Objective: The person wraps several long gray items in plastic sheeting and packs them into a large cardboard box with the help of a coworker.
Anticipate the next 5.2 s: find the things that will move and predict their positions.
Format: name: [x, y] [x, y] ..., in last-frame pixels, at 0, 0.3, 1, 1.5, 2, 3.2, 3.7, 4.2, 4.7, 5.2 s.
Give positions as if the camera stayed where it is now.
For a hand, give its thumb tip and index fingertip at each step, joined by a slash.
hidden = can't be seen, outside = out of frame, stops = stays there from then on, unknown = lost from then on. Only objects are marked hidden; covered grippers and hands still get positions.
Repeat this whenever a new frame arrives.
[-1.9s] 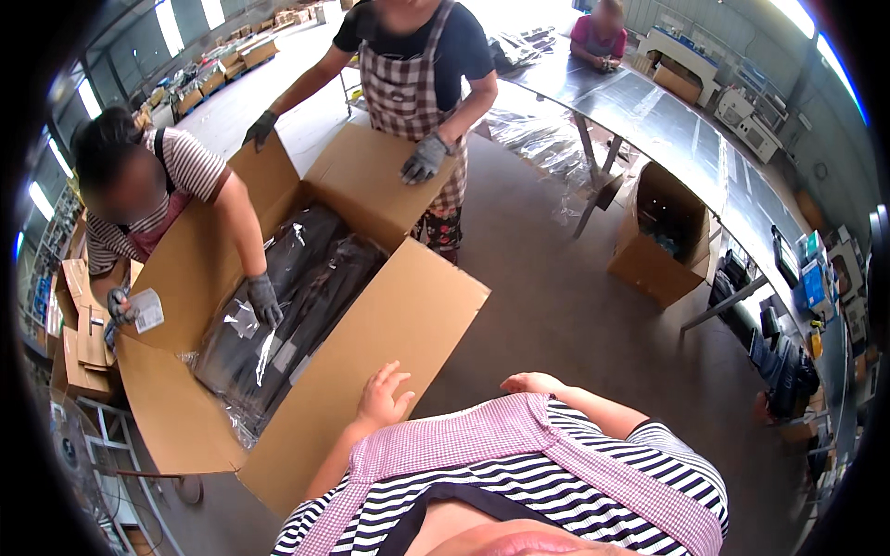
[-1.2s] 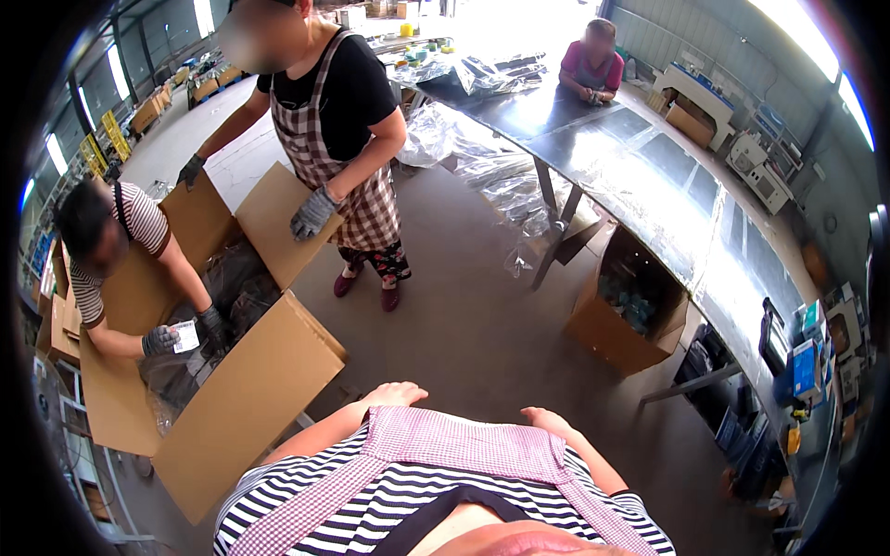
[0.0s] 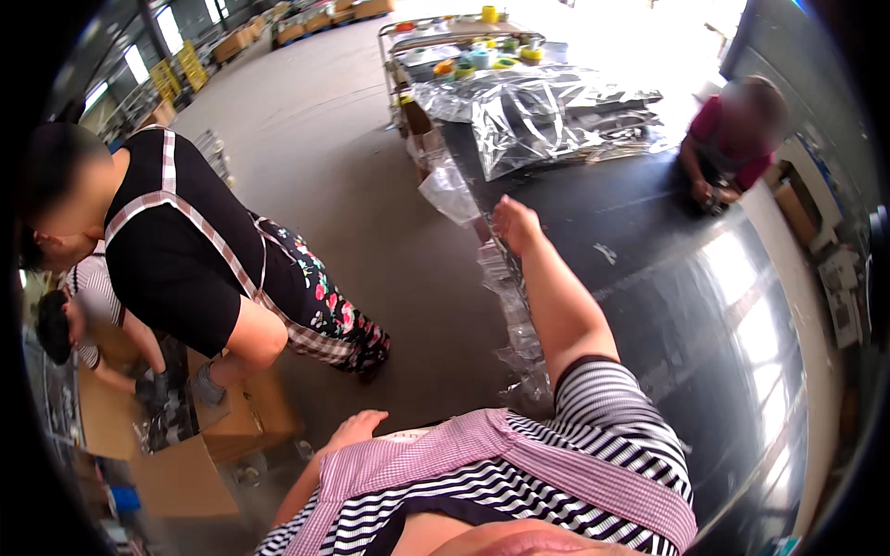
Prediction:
plastic-wrapped bundle of long gray rolls: [563, 118] [553, 116] [552, 161] [562, 277] [577, 286] [542, 351] [549, 356] [565, 376] [567, 380] [594, 393]
left hand: [390, 442]/[383, 416] [399, 456]/[390, 438] [442, 340]/[443, 324] [428, 359]/[449, 349] [445, 415]/[451, 414] [394, 461]/[403, 464] [386, 463]/[396, 461] [383, 464]/[391, 456] [376, 464]/[378, 460] [389, 536]/[415, 498]
right hand: [502, 197]/[493, 203] [493, 155]/[484, 162] [581, 311]/[574, 317] [654, 492]/[649, 501] [684, 428]/[679, 437] [637, 481]/[615, 484] [628, 485]/[609, 496] [627, 509]/[600, 502] [624, 504]/[596, 507] [625, 500]/[596, 490]

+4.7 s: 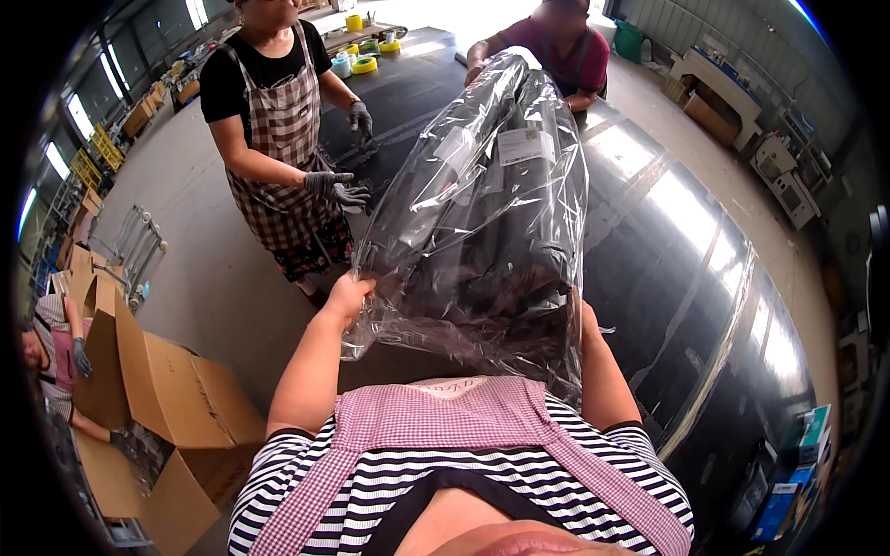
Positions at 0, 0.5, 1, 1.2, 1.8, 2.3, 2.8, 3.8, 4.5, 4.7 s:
plastic-wrapped bundle of long gray rolls: [487, 188] [505, 188] [523, 180] [514, 179] [512, 184] [503, 183] [486, 209] [465, 220] [429, 221] [425, 232]
left hand: [378, 281]/[379, 280] [397, 290]/[409, 257] [455, 295]/[460, 264] [454, 297]/[450, 265] [440, 311]/[426, 280] [434, 333]/[430, 325] [446, 375]/[447, 357] [465, 391]/[463, 387] [489, 393]/[482, 380] [484, 389]/[476, 375]
right hand: [578, 286]/[561, 305] [580, 289]/[558, 300] [582, 291]/[558, 301] [579, 291]/[556, 295] [600, 297]/[562, 308] [544, 322]/[549, 315] [571, 344]/[576, 337] [556, 334]/[559, 308] [562, 301]/[551, 282] [557, 300]/[550, 284]

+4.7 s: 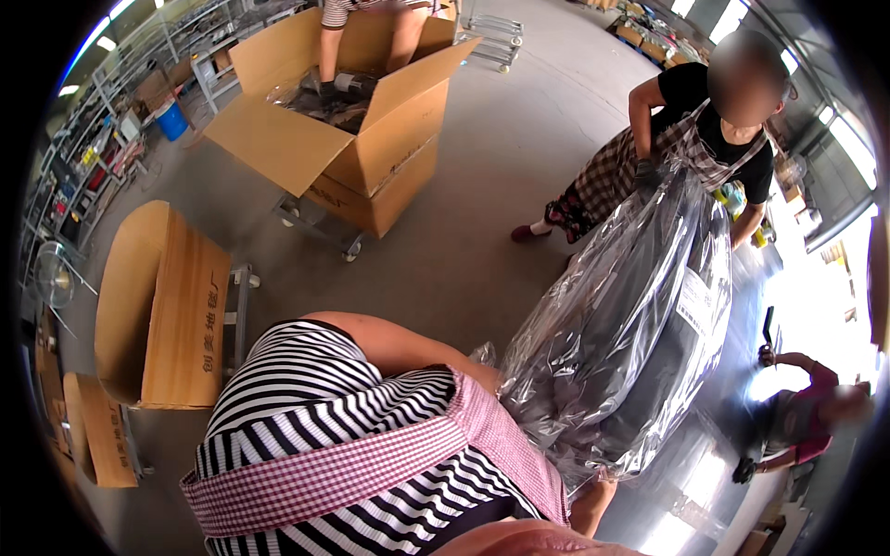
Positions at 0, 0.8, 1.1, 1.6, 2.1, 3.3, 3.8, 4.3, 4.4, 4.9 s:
plastic-wrapped bundle of long gray rolls: [633, 320] [496, 217] [250, 84] [243, 26] [332, 35] [366, 98] [339, 67] [350, 90] [352, 92] [346, 96]
left hand: [504, 431]/[511, 417] [294, 201]/[348, 185] [229, 47]/[246, 48] unknown
right hand: [598, 470]/[609, 458] [562, 453]/[621, 425] [261, 221]/[289, 150] [196, 90]/[188, 79] [240, 107]/[244, 83] [260, 100]/[269, 97] [352, 68]/[360, 59] [358, 89]/[379, 78] [361, 87]/[382, 79] [359, 95]/[380, 84]

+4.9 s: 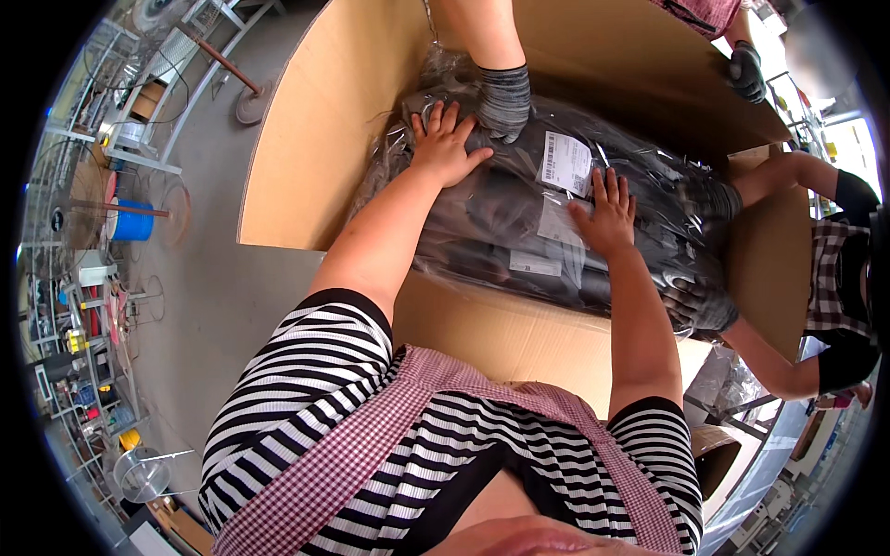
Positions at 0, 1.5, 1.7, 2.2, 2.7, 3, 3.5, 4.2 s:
plastic-wrapped bundle of long gray rolls: [545, 208] [550, 199] [561, 197] [579, 185] [603, 197] stops
left hand: [489, 153]/[470, 118] [411, 241]/[408, 232] [417, 233]/[412, 231] [420, 221]/[420, 216] [449, 226]/[448, 209] [487, 386]/[502, 368] [438, 402]/[448, 390] [472, 415]/[479, 393]
right hand: [574, 205]/[601, 170] [554, 281]/[564, 282] [558, 279]/[562, 280] [631, 285]/[631, 287] [608, 384]/[609, 378] [562, 422]/[560, 414] [537, 427]/[537, 416] [559, 421]/[561, 408]

